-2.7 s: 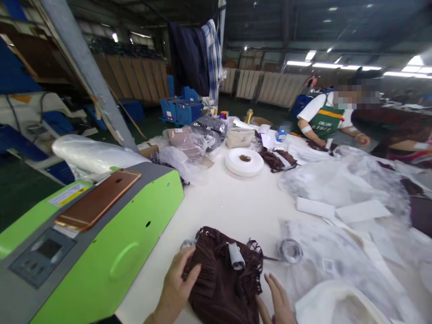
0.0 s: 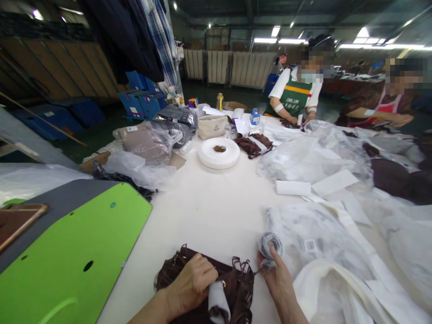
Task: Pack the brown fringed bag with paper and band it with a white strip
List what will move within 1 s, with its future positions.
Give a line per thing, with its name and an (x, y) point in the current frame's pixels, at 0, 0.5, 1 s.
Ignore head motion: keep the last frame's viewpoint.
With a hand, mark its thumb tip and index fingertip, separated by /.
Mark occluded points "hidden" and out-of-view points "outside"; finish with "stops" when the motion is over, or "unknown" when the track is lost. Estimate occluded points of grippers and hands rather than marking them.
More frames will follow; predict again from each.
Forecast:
brown fringed bag: (206, 293) (200, 299) (200, 306)
left hand: (217, 279)/(210, 286) (211, 302)/(213, 304) (203, 308)/(210, 305)
right hand: (269, 246)/(268, 246) (233, 287)/(227, 272) (261, 300)/(259, 298)

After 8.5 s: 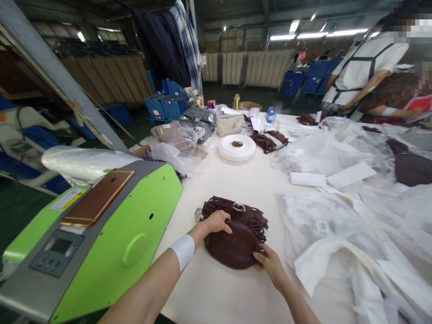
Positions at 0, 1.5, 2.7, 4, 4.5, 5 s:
left hand: (230, 233)/(228, 227) (227, 256)/(232, 250) (223, 256)/(236, 249) (232, 222)/(232, 224) (231, 228)/(231, 225) (236, 236)/(235, 231)
right hand: (254, 252)/(253, 250) (253, 265)/(262, 252) (257, 272)/(252, 258) unknown

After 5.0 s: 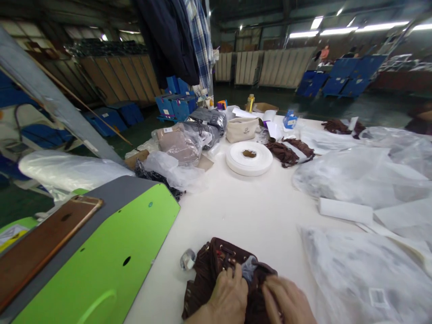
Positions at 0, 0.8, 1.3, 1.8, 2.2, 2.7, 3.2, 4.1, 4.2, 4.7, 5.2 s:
brown fringed bag: (229, 283) (245, 314) outside (247, 291) (247, 293) (240, 309) (236, 304) (236, 308) (235, 304) (234, 300) (250, 309)
left hand: (243, 298)/(242, 283) (241, 301)/(244, 298) (249, 288)/(248, 283) (236, 250)/(233, 248) (234, 255)/(228, 254) (227, 263)/(221, 260) (223, 263)/(215, 260) (223, 265)/(215, 256) (222, 264)/(215, 255) (229, 260)/(222, 260) (248, 266)/(244, 256)
right hand: (261, 297)/(256, 283) (268, 302)/(271, 303) (278, 274)/(274, 282) outside/(284, 299) (275, 318)/(273, 294) outside/(260, 319) (272, 288)/(273, 279) (284, 320)/(289, 291) outside/(301, 303) (247, 317)/(253, 295) outside

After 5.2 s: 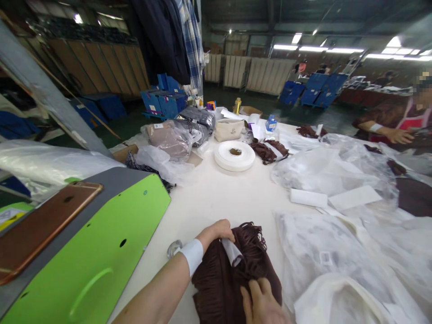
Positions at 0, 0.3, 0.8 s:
right hand: (244, 288)/(247, 288) (237, 269)/(234, 257) (240, 279)/(234, 266)

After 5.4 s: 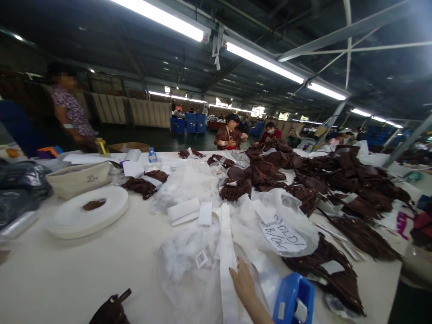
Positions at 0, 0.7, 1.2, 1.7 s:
long white strip: (228, 265) (229, 278) (230, 266) (225, 272)
right hand: (234, 273)/(237, 261) (237, 289)/(230, 294) (235, 266)/(236, 271) (233, 244)/(232, 240)

